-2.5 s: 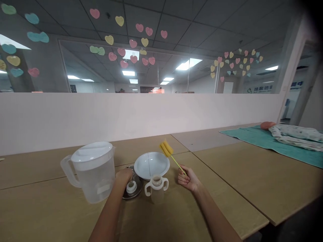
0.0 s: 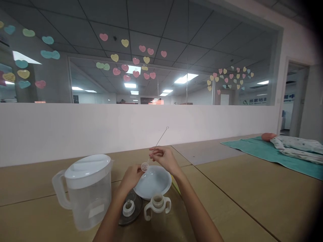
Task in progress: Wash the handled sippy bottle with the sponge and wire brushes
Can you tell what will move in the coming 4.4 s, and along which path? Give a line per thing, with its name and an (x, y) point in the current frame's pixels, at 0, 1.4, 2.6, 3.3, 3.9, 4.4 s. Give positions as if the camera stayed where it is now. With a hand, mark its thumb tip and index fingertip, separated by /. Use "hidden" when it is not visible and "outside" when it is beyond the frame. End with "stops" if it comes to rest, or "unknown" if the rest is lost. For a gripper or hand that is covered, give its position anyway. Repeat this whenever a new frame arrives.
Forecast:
thin wire brush: (161, 138) hidden hidden (153, 167) (166, 175) (158, 181)
clear weighted straw: (145, 168) (148, 172) (154, 166) (157, 169) (149, 187) (147, 161)
left hand: (146, 170)/(146, 175) (147, 173)/(151, 177) (155, 167)/(157, 172) (156, 170)/(157, 176) (148, 189)/(149, 192) (151, 162)/(152, 171)
right hand: (152, 156)/(150, 150) (149, 154)/(149, 171) (154, 154)/(158, 161) (168, 146)/(175, 160) (172, 157)/(173, 162) (172, 168)/(175, 172)

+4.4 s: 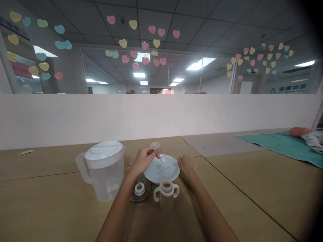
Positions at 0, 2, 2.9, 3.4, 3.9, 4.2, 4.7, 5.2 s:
thin wire brush: (166, 168) (161, 174) stops
clear weighted straw: (156, 149) (167, 187) (167, 187) hidden hidden hidden hidden (166, 183)
white bottle collar with nipple: (140, 189) hidden (167, 163) (184, 176) (188, 173) (187, 173) (193, 174) (182, 167)
right hand: (180, 157)/(182, 161) (188, 168)/(186, 172) (164, 186)/(165, 177) (174, 178)/(183, 166) (178, 170)/(186, 166) (177, 171)/(186, 166) (183, 171)/(192, 165) (176, 165)/(181, 160)

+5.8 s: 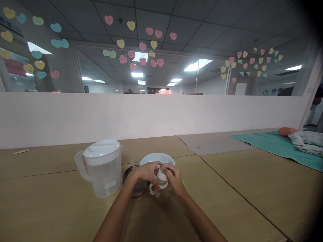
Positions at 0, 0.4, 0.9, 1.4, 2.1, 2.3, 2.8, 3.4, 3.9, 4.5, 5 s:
clear dome bottle cap: hidden hidden hidden hidden hidden hidden hidden hidden (138, 179) (136, 172) (162, 174)
left hand: (159, 192)/(164, 168) (159, 191)/(166, 166) (158, 190)/(163, 161) (158, 191)/(164, 162) (159, 190)/(162, 175) (159, 191)/(162, 172) (159, 191)/(162, 168) (158, 192)/(163, 170) (142, 185)/(148, 166) (136, 176)/(138, 170) (158, 180)/(162, 171)
right hand: (164, 168)/(161, 170) (164, 173)/(159, 167) (166, 175)/(162, 169) (168, 171)/(161, 170) (164, 184)/(162, 181) (165, 180)/(165, 168) (161, 180)/(161, 172) (162, 179)/(161, 175) (160, 180)/(161, 173) (160, 181)/(160, 173) (157, 184)/(168, 162)

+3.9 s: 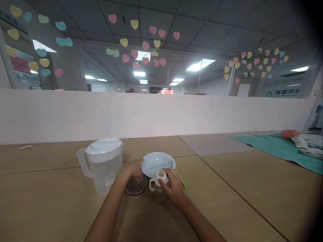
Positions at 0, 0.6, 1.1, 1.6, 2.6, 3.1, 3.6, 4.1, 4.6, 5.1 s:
clear dome bottle cap: (139, 177) (136, 170) (162, 173) (159, 172) (162, 172) (154, 155) (158, 168) (159, 171) stops
left hand: (142, 183)/(149, 165) (137, 174)/(138, 168) (158, 179)/(163, 170) (158, 180)/(161, 169) (159, 181)/(162, 169) (155, 162)/(156, 151) (156, 173)/(160, 169) (162, 177)/(166, 164) (166, 178)/(160, 175) (160, 182)/(164, 156)
right hand: (160, 179)/(161, 172) (160, 180)/(160, 172) (157, 183)/(169, 161) (156, 182)/(161, 165) (157, 181)/(165, 163) (156, 183)/(162, 166) (156, 183)/(161, 166) (156, 183)/(162, 165) (157, 182)/(164, 170) (156, 182)/(164, 165)

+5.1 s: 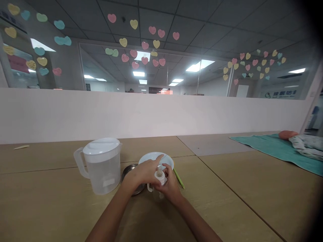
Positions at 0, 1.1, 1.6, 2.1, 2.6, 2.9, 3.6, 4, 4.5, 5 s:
clear weighted straw: hidden (161, 180) (161, 179) (161, 178) (162, 180) (163, 181) (166, 161) (170, 159) (162, 166) hidden
white bottle collar with nipple: (160, 175) (156, 152) (149, 154) (147, 153) (147, 153) (148, 152) (147, 153) (149, 155) (153, 157) (162, 161)
clear dome bottle cap: (159, 171) (152, 151) (149, 151) (146, 151) (145, 151) (146, 150) (145, 151) (146, 153) (150, 155) (160, 159)
left hand: (158, 182)/(163, 156) (162, 158)/(156, 142) (153, 160)/(151, 152) (152, 159)/(147, 151) (152, 158)/(146, 151) (152, 158)/(146, 150) (151, 158)/(145, 152) (153, 161)/(147, 155) (157, 161)/(150, 157) (167, 167)/(161, 162)
right hand: (155, 183)/(162, 165) (155, 180)/(157, 171) unknown

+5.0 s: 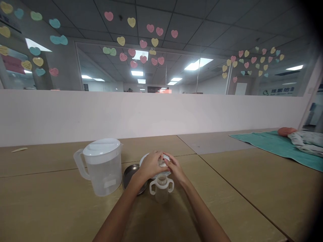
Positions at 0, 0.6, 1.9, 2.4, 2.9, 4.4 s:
white bottle collar with nipple: (164, 161) (165, 162) (160, 171) stops
clear lidded plastic pitcher: (103, 167) (103, 167) (105, 167) (106, 164) hidden (120, 158)
left hand: (169, 166)/(162, 161) (165, 156)/(160, 157) (87, 139)/(83, 138) (85, 145)/(88, 150) unknown
right hand: (165, 159)/(162, 153) (169, 158)/(164, 154) (166, 165)/(168, 164) stops

